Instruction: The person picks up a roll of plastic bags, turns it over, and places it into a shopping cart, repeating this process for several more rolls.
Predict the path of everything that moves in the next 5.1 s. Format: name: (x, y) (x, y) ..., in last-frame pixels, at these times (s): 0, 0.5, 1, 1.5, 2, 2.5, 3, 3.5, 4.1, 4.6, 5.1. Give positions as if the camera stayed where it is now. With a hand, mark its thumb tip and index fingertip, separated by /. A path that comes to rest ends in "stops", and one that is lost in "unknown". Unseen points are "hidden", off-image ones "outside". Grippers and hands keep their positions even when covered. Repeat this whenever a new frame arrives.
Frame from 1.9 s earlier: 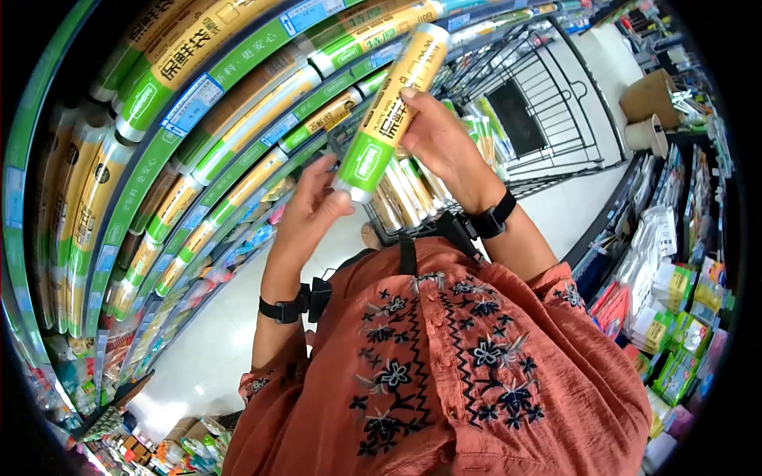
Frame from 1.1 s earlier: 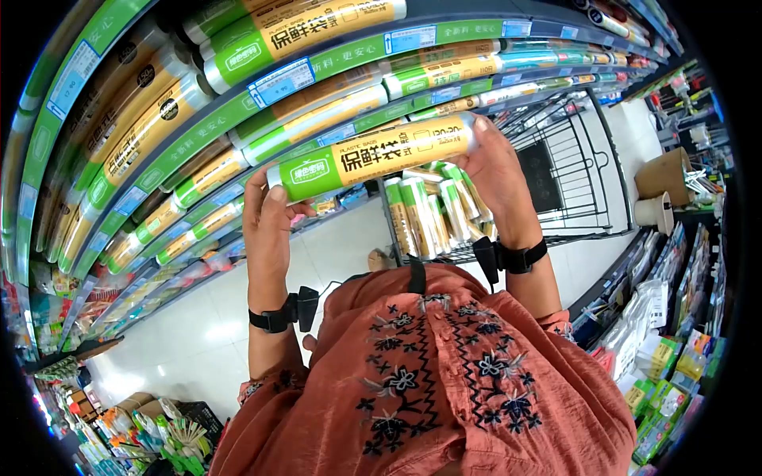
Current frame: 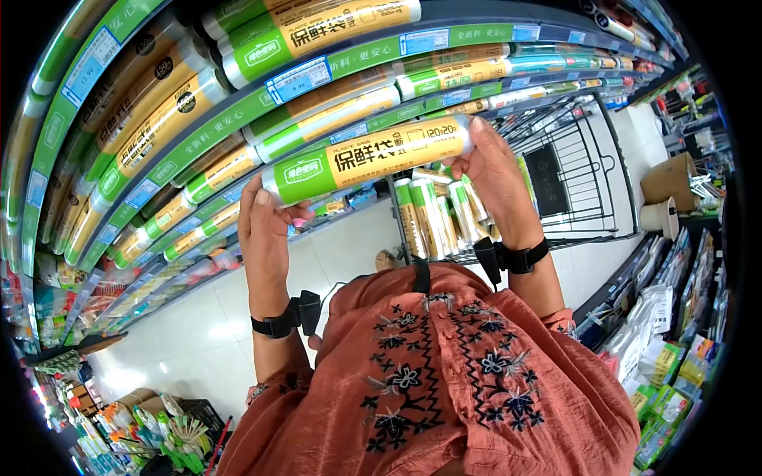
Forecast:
green and tan roll of plastic bags: (368, 157) (367, 157) (368, 155) (370, 153) (372, 152) (368, 153) (371, 151) (376, 150) (375, 131) (331, 4) outside
left hand: (260, 193)/(269, 169) (252, 194)/(275, 177) (254, 192)/(279, 184) (247, 189)/(280, 187) (249, 183)/(289, 184) (244, 179)/(288, 183) (249, 175)/(291, 184) (254, 172)/(291, 182) (252, 166)/(276, 166) (199, 59)/(211, 57) (225, 37)/(200, 44)
right hand: (479, 119)/(454, 124) (480, 121)/(454, 123) (477, 122)/(456, 123) (484, 113)/(458, 128) (485, 111)/(456, 131) (479, 106)/(448, 129) (484, 105)/(455, 129) (489, 103)/(458, 127) (495, 96)/(469, 108) outside outside

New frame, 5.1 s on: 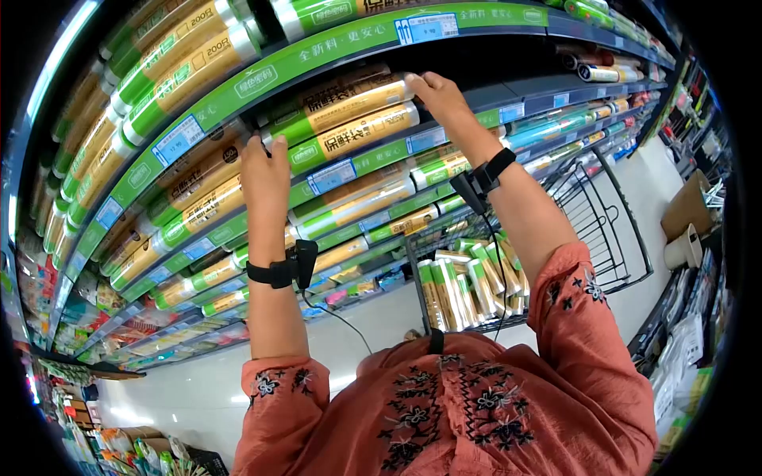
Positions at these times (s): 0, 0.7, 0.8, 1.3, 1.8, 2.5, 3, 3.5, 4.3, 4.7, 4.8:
left hand: (277, 138)/(257, 139) (286, 143)/(263, 137) (285, 143)/(262, 138) (295, 148)/(261, 140) (300, 152)/(265, 143) (304, 150)/(268, 141) (306, 160)/(274, 145) (307, 183)/(286, 165) (324, 123)/(297, 103) (333, 95)/(310, 88) (333, 101)/(313, 94)
right hand: (407, 77)/(413, 94) (403, 82)/(403, 89) (404, 83)/(403, 89) (400, 81)/(401, 87) (401, 86)/(401, 89) (403, 83)/(401, 93) (401, 83)/(401, 92) (402, 79)/(404, 93) (393, 71)/(390, 95) (387, 68)/(387, 89) (386, 68)/(386, 89)

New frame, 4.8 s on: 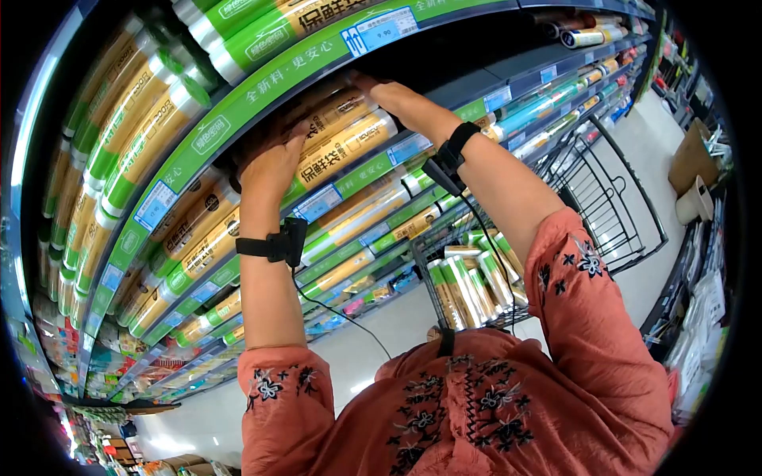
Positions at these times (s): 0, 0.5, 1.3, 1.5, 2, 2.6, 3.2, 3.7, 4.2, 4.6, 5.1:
left hand: (301, 128)/(281, 122) (312, 126)/(280, 135) (297, 109)/(276, 94) (295, 109)/(272, 96) (294, 108)/(271, 99) (291, 118)/(266, 112) (396, 277)/(388, 266) (412, 304)/(402, 292) (407, 316)/(395, 306) (410, 320)/(399, 309) (414, 318)/(402, 310)
right hand: (351, 79)/(358, 99) (350, 77)/(357, 104) (354, 86)/(364, 111) (353, 85)/(361, 107) (355, 87)/(352, 101) (370, 76)/(373, 90) (492, 204)/(486, 207) (505, 271)/(504, 274) (492, 290)/(499, 286) (456, 293)/(466, 287) (454, 303)/(464, 292)

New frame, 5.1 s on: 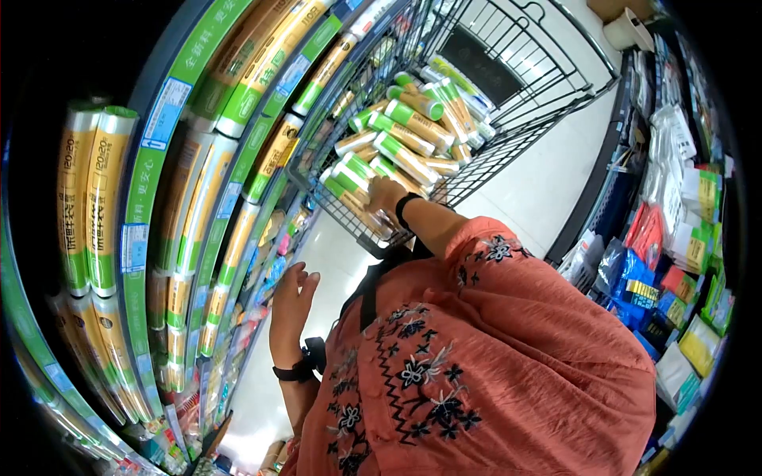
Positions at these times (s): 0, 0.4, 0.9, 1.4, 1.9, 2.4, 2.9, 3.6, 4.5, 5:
green and tan roll of plastic bags: (363, 194) (363, 193) (345, 214) (279, 261) (204, 268) (178, 278) (90, 287) (30, 248) (48, 199) hidden
left hand: (315, 276)/(302, 267) (311, 268)/(298, 256) (248, 195)/(247, 178) (185, 245)/(201, 212) (157, 303)/(168, 269) (155, 328)/(158, 297) (105, 349)/(100, 317) (50, 323)/(54, 301) (30, 262)/(44, 252) (39, 268)/(47, 261)
right hand: (369, 210)/(375, 190) (357, 205)/(369, 194) (365, 203)/(342, 210) (326, 192)/(298, 228) (283, 169)/(268, 156) (238, 171)/(247, 132) (109, 151)/(124, 123) (30, 130)/(48, 107) (42, 117)/(53, 82) (38, 116)/(54, 87)

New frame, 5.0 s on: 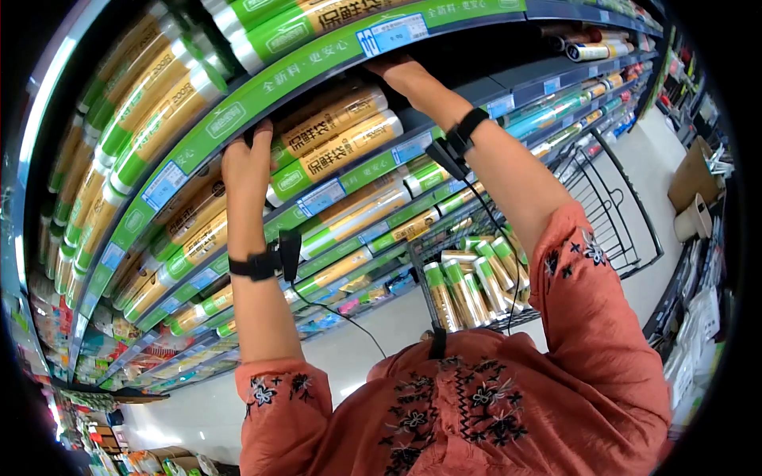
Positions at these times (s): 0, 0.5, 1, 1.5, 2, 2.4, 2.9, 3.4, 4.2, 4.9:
green and tan roll of plastic bags: hidden (462, 292) (462, 292) (460, 296) (462, 288) (479, 253) (474, 227) (447, 241) (473, 238) (335, 232)
left hand: (266, 122)/(255, 128) (387, 268)/(383, 262) (404, 275)/(400, 273) (409, 290)/(404, 292) (418, 289)/(414, 288) (420, 269)/(418, 263) (378, 233)/(388, 229) (374, 257)/(380, 249) (401, 245)/(397, 226) (341, 247)/(327, 213)
right hand: (361, 60)/(365, 56) (497, 194)/(488, 196) (458, 264)/(459, 255) (451, 273)/(452, 259) (452, 273)/(460, 249) (511, 241)/(515, 228) (538, 196)/(530, 186) (505, 214)/(498, 200) (541, 233)/(533, 214) (428, 280)/(414, 253)

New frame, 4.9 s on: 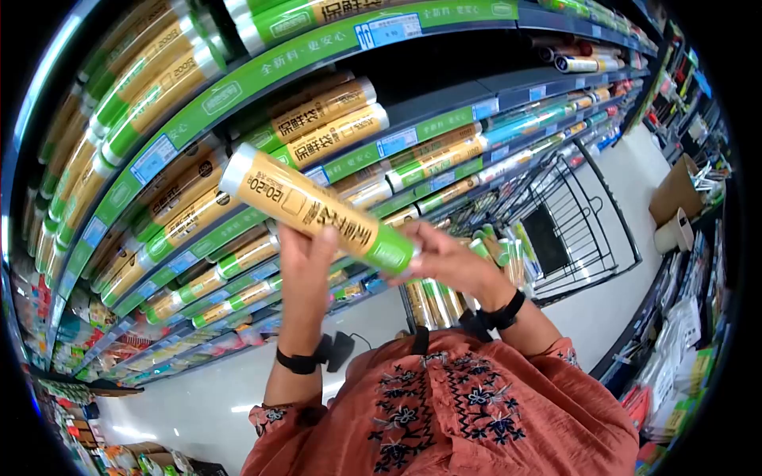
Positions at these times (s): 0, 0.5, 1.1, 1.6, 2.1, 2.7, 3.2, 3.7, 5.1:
green and tan roll of plastic bags: (319, 211) (364, 236) (326, 139) (296, 96) (297, 91) (298, 95) (295, 97) stops
left hand: (325, 223)/(312, 193) (367, 239)/(365, 204) (237, 188)/(241, 174) (219, 139)/(228, 141) (228, 129)/(230, 137) (256, 131)/(234, 152) (265, 135)/(238, 144) (366, 246)/(359, 229) (380, 307)/(372, 298)
right hand: (408, 264)/(394, 240) (400, 164)/(384, 156) (409, 92)/(391, 102) (374, 58)/(379, 69) (356, 61)/(364, 72) (341, 63)/(357, 72) (344, 69)/(355, 66) (451, 131)/(443, 135) (420, 298)/(428, 307)

